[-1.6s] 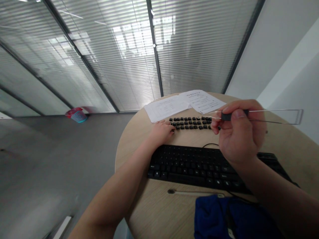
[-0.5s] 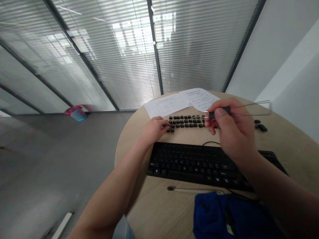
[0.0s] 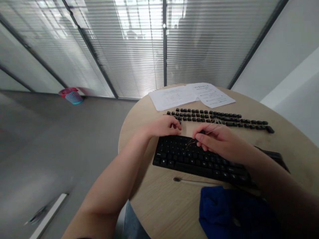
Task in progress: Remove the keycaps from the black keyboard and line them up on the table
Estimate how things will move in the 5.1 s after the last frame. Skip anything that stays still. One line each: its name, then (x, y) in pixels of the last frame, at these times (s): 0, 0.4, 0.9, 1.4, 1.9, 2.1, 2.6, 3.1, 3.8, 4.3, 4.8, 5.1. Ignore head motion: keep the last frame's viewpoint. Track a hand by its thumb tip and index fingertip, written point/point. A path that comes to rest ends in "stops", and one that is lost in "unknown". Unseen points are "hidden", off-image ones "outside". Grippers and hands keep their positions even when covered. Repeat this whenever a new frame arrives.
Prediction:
wire keycap puller with black handle: (200, 135) (197, 143) (193, 141) (191, 142) (190, 150) (193, 150) (209, 146) (210, 146) (209, 152) (210, 149) hidden hidden
black keycap: hidden hidden hidden hidden hidden hidden (188, 147) (187, 140) (186, 135) (185, 130) (186, 134) (189, 124)
left hand: (179, 132)/(180, 132) (179, 146)/(184, 138) (179, 147)/(183, 140) (180, 147)/(182, 140) (179, 151)/(184, 140) (179, 151)/(184, 140) (178, 155)/(185, 140) (185, 145)/(193, 141) (185, 140)/(185, 138) (184, 136)/(188, 134) (181, 138)/(186, 135) (168, 132)/(167, 132)
right hand: (193, 136)/(193, 140) (189, 147)/(190, 150) (185, 144)/(187, 148) (184, 146)/(187, 151) (184, 153)/(184, 156) (187, 152)/(187, 156) (198, 148)/(197, 150) (207, 145)/(200, 146) (207, 153)/(198, 155) (201, 138)/(189, 135) (190, 135)/(185, 132) (190, 126)/(189, 124)

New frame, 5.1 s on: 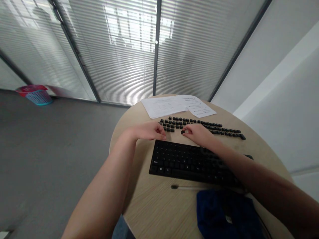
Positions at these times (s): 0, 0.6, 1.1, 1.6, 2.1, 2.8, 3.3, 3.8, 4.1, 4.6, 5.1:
wire keycap puller with black handle: hidden hidden hidden hidden (209, 142) (203, 151) (199, 149) (199, 149) (196, 152) (196, 160) (199, 160)
left hand: (165, 140)/(163, 141) (165, 137)/(164, 137) (165, 136)/(164, 136) (165, 136)/(164, 136) (169, 140)/(167, 140) (171, 146)/(170, 143) (169, 149)/(170, 144) (169, 149)/(170, 144) (169, 149)/(170, 143) (174, 150)/(177, 140) (174, 162)/(184, 148)
right hand: (184, 135)/(183, 133) (180, 131)/(177, 129) (181, 130)/(178, 129) (179, 131)/(177, 129) (206, 127)/(200, 139) (195, 153)/(197, 158) (193, 150)/(193, 156) (191, 149)/(193, 157) (189, 156)/(191, 161) (189, 163)/(188, 164) (193, 163)/(194, 164)

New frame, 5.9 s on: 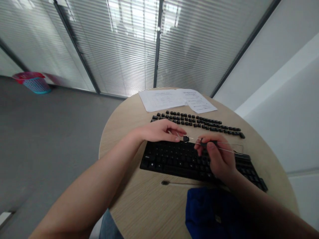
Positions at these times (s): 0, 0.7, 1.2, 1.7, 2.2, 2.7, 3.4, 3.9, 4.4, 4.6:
wire keycap puller with black handle: (208, 144) (211, 150) (195, 147) (200, 141) (204, 133) (209, 126) (204, 148) (200, 145) (196, 146) (192, 150)
black keycap: (186, 139) (179, 134) (181, 137) (185, 127) (178, 126) stops
left hand: (179, 142)/(187, 137) (179, 139)/(181, 137) (180, 142)/(187, 127) (170, 122)/(171, 123) (167, 122)/(168, 123) (169, 125)/(169, 126) (170, 141)/(171, 138) (169, 146)/(171, 142) stops
right hand: (207, 143)/(201, 143) (214, 143)/(199, 150) (186, 142)/(179, 134) (185, 130)/(184, 128) (179, 127)/(177, 126) (206, 113)/(196, 122) (195, 153)/(195, 155) (191, 148)/(193, 154) (189, 149)/(191, 157) (186, 154)/(187, 158)

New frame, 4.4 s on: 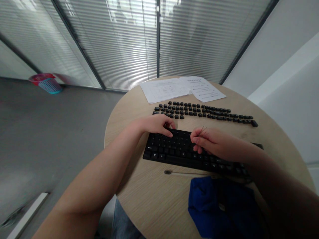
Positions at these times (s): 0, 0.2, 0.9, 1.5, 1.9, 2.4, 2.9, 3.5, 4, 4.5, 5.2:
wire keycap puller with black handle: (198, 136) (195, 140) (201, 142) (199, 148) (198, 151) (199, 146) (214, 142) (213, 147) (218, 156) (203, 154) hidden
black keycap: hidden hidden hidden hidden hidden hidden (195, 145) (188, 138) (183, 130) (188, 140) (188, 117)
left hand: (171, 137)/(173, 133) (171, 137)/(173, 133) (176, 148)/(185, 133) (176, 149)/(187, 133) (176, 149)/(187, 133) (176, 149)/(187, 133) (176, 148)/(187, 133) (187, 143)/(190, 141) (184, 136)/(187, 134) (188, 146)/(190, 145) (173, 116)/(171, 120)
right hand: (190, 139)/(194, 147) (188, 144)/(189, 148) (193, 145)/(192, 147) (193, 149)/(192, 152) (190, 152)/(189, 154) (192, 148)/(191, 151) (205, 142)/(203, 143) (205, 149)/(201, 145) (216, 156)/(204, 155) (192, 143)/(186, 137) (188, 119)/(187, 118)

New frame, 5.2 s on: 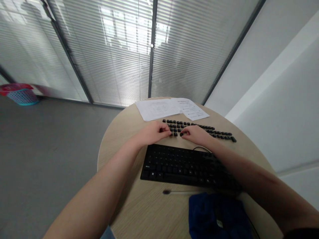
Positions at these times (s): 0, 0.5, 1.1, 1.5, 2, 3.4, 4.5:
wire keycap puller with black handle: hidden hidden hidden (208, 154) (206, 159) (198, 159) (203, 165)
left hand: (170, 134)/(168, 138) (173, 137)/(166, 141) (174, 138)/(167, 142) (174, 140)/(168, 143) (173, 142)/(167, 145) (175, 157)/(171, 154) (173, 165)/(171, 155)
right hand: (182, 137)/(181, 135) (181, 137)/(179, 134) (185, 133)/(183, 135) (206, 146)/(200, 152) (203, 159)/(202, 163) (193, 158)/(194, 166) (201, 166)/(198, 167)

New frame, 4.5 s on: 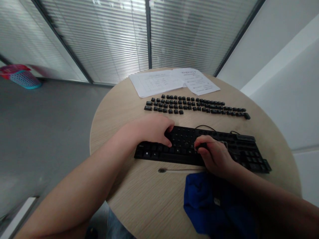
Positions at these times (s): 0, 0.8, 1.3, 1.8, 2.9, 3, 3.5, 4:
wire keycap puller with black handle: (202, 146) (210, 141) (208, 142) (205, 141) (211, 148) (210, 147) hidden hidden
black keycap: hidden (188, 130) (187, 127) (186, 124) (192, 132) (191, 133) (192, 111) (184, 111)
left hand: (169, 145)/(168, 134) (183, 135)/(189, 127) (187, 137)/(189, 133) (188, 133)/(186, 128) (190, 137)/(200, 137) (191, 139)/(200, 141) (175, 113)/(172, 119) (162, 86)/(164, 100)
right hand: (199, 147)/(196, 148) (209, 148)/(204, 145) (214, 154)/(202, 147) (211, 152)/(200, 146) (196, 138)/(192, 130) (194, 137)/(190, 130) (193, 114)/(191, 111) (186, 113)/(184, 112)

